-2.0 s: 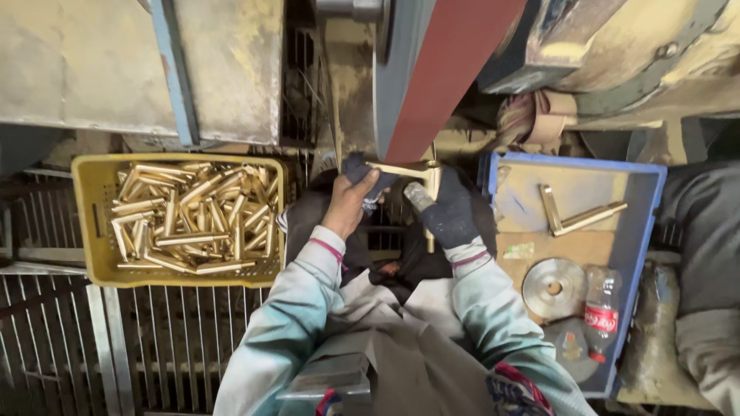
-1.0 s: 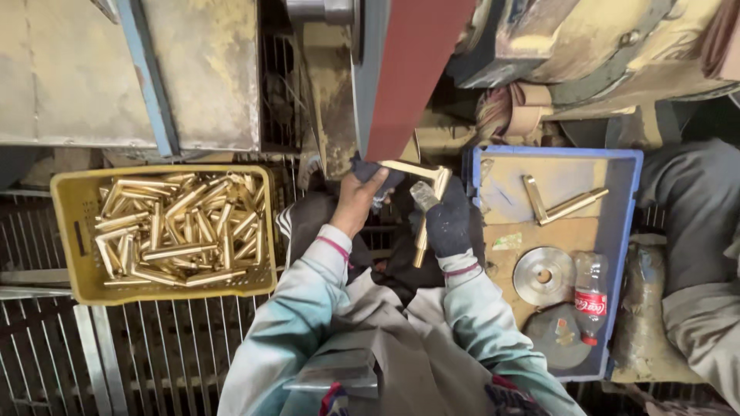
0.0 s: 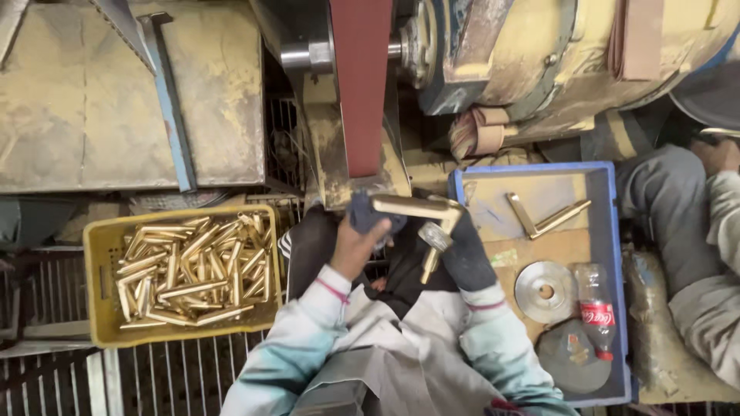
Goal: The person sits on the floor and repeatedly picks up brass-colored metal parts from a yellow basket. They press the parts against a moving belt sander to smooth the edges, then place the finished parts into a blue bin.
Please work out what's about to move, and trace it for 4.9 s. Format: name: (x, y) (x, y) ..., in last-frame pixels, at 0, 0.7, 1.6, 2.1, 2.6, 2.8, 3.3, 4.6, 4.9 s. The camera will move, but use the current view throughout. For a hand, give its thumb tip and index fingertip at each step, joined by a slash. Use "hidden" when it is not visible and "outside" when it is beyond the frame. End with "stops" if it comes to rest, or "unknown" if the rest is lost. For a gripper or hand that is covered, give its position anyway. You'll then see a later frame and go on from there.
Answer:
L-shaped brass handle: (437, 211) (407, 260) (350, 238) (226, 275) (158, 294) (147, 316) stops
dark blue rag: (369, 214) (336, 327) (280, 308) (202, 333) (147, 338) (217, 301) (269, 303) (295, 224) (295, 234)
left hand: (385, 216)/(381, 200) (371, 330)/(364, 297) (283, 300)/(287, 290) (193, 313)/(189, 314) (144, 315)/(136, 322) (227, 286)/(213, 287) (282, 291)/(269, 290) (302, 228)/(288, 215) (310, 235)/(281, 213)
right hand: (429, 214)/(444, 177) (425, 260)/(413, 221) (339, 277)/(324, 266) (349, 255)/(339, 247) (343, 254)/(335, 250) (341, 253)/(333, 251) (344, 249)/(335, 245) stops

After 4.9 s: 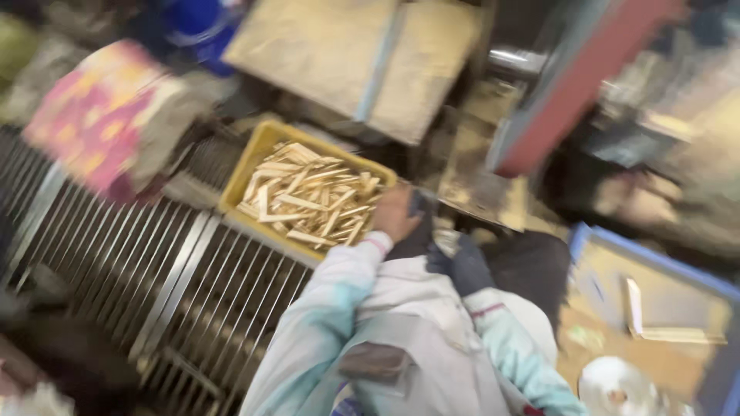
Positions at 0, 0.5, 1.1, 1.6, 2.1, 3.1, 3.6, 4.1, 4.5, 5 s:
L-shaped brass handle: (645, 330) (645, 330) (645, 330) (645, 330) (645, 330) (645, 330) (662, 335) (655, 330) (553, 323) (456, 268)
dark blue rag: (415, 205) (404, 203) (403, 205) (400, 202) (399, 203) (394, 202) (400, 201) (404, 199) (405, 213) (420, 259)
left hand: (425, 212)/(415, 183) (414, 204)/(405, 188) (408, 208)/(405, 190) (409, 203)/(400, 186) (410, 204)/(400, 186) (404, 203)/(398, 185) (407, 202)/(402, 187) (412, 200)/(406, 185) (419, 224)/(410, 217) (431, 263)/(434, 251)
right hand: (447, 236)/(441, 229) (452, 240)/(447, 231) (440, 240)/(436, 233) (439, 241)/(435, 233) (440, 240)/(437, 232) (604, 294)/(632, 288) (627, 310)/(632, 303) (690, 325)/(683, 318) (589, 303)/(590, 292) (481, 273)/(488, 253)

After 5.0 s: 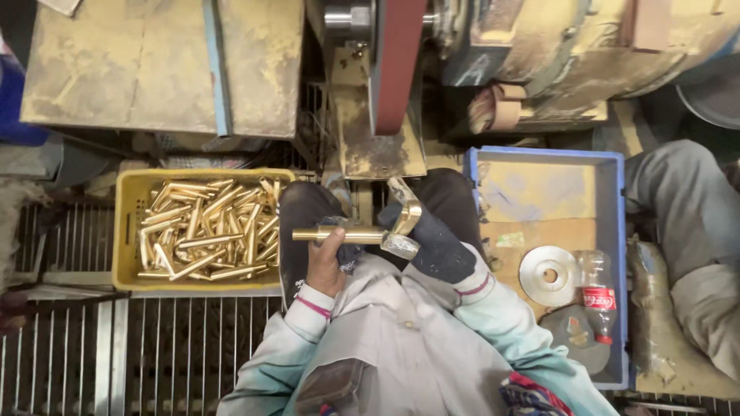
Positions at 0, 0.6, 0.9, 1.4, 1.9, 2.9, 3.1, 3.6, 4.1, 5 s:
L-shaped brass handle: (376, 236) (372, 210) (371, 189) (370, 188) (372, 204) (372, 177) (373, 200) (372, 198) (372, 212) (379, 222)
dark blue rag: (341, 243) (346, 229) (349, 212) (351, 214) (348, 228) (350, 199) (348, 221) (340, 218) (338, 229) (353, 236)
left hand: (352, 242)/(350, 229) (345, 211)/(353, 208) (345, 189)/(351, 189) (346, 191)/(352, 195) (344, 206)/(351, 211) (344, 175)/(350, 180) (342, 201)/(347, 201) (333, 200)/(340, 190) (332, 214)/(336, 192) (350, 224)/(357, 217)
right hand: (393, 233)/(392, 212) (387, 206)/(386, 187) (384, 179)/(384, 169) (380, 176)/(382, 169) (377, 187)/(381, 177) (381, 154)/(379, 162) (377, 179)/(380, 176) (380, 215)/(382, 179) (386, 236)/(389, 196) (398, 202)/(395, 189)

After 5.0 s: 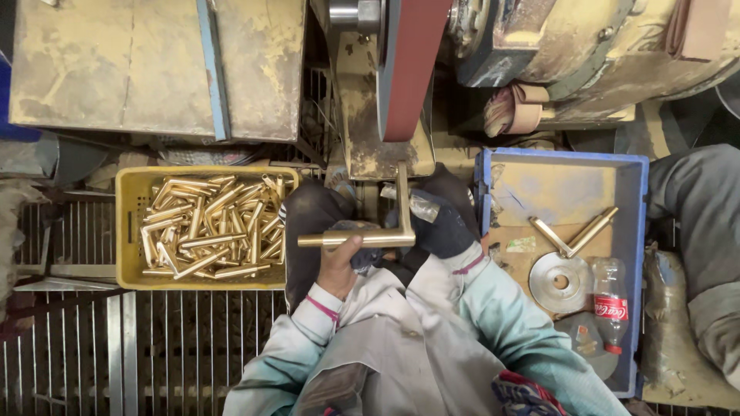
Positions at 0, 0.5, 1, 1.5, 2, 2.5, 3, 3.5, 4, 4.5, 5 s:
L-shaped brass handle: (387, 238) (387, 203) (386, 183) (384, 172) (380, 166) (377, 154) (392, 234) (393, 283) (398, 302) stops
dark blue rag: (360, 251) (360, 221) (362, 202) (363, 191) (361, 182) (361, 172) (339, 242) (345, 297) (347, 303) (344, 295) (342, 298)
left hand: (357, 239)/(364, 230) (357, 201)/(359, 199) (356, 179)/(358, 178) (354, 165)/(358, 164) (352, 155)/(355, 156) (353, 141)/(358, 143) (366, 248)/(361, 234) (368, 323)/(358, 278) (367, 331)/(364, 290) (353, 324)/(367, 288) (356, 323)/(366, 292)
right hand: (407, 215)/(404, 201) (399, 198)/(397, 180) (395, 185)/(396, 164) (405, 161)/(395, 171) (400, 159)/(394, 166) (397, 147)/(388, 146) (395, 240)/(396, 205) (415, 252)/(393, 228) (409, 274)/(400, 238) stops

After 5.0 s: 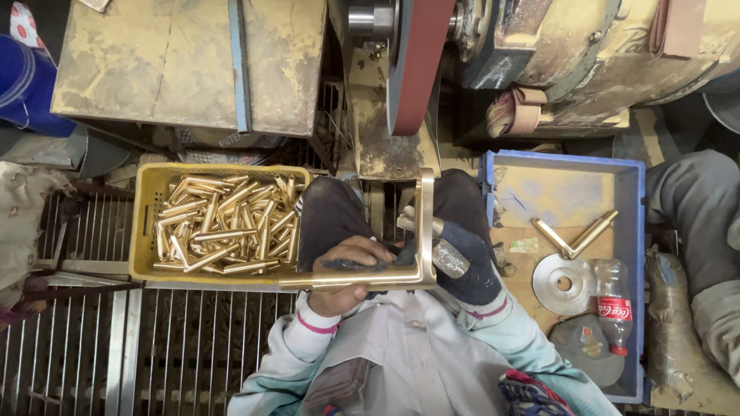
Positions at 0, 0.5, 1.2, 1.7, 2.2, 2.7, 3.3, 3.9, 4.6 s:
L-shaped brass handle: (405, 276) (400, 257) (398, 191) (396, 175) (391, 162) (393, 199) (432, 202) (425, 198) (410, 180)
dark blue rag: (354, 266) (351, 248) (372, 207) (372, 196) (372, 179) (366, 212) (371, 263) (328, 222) (373, 206)
left hand: (367, 289)/(376, 262) (368, 262)/(374, 246) (368, 188)/(369, 184) (366, 170)/(363, 167) (364, 152)/(366, 152) (374, 204)/(368, 198) (381, 260)/(377, 236) (346, 234)/(331, 210) (393, 206)/(379, 182)
right hand: (421, 246)/(405, 215) (420, 228)/(403, 206) (411, 187)/(409, 168) (402, 181)/(402, 169) (395, 171)/(395, 168) (422, 209)/(391, 208) (420, 221)/(397, 204) (415, 225)/(417, 193) (409, 191)/(409, 168)

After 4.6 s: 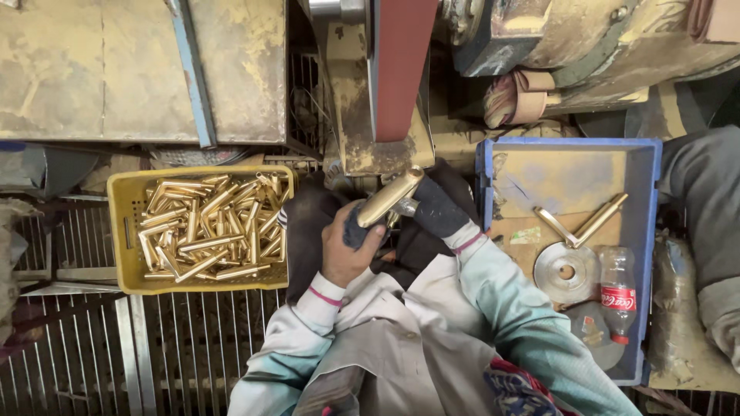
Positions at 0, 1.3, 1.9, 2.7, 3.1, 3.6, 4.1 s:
L-shaped brass handle: (399, 191) (397, 162) (402, 165) (412, 183) (409, 230) (415, 261) (402, 200)
dark blue rag: (358, 229) (349, 183) (353, 178) (353, 193) (319, 247) (299, 236) (337, 219)
left hand: (381, 227)/(363, 200) (345, 170)/(348, 168) (335, 153)/(349, 155) (341, 167)/(355, 164) (313, 242)/(316, 216) (322, 239)/(295, 220) (353, 218)/(345, 195)
right hand: (399, 200)/(398, 172) (387, 181)/(392, 156) (385, 179)/(398, 166) (402, 209)/(412, 172) (407, 241)/(415, 198) (414, 261)/(425, 218) (400, 218)/(404, 186)

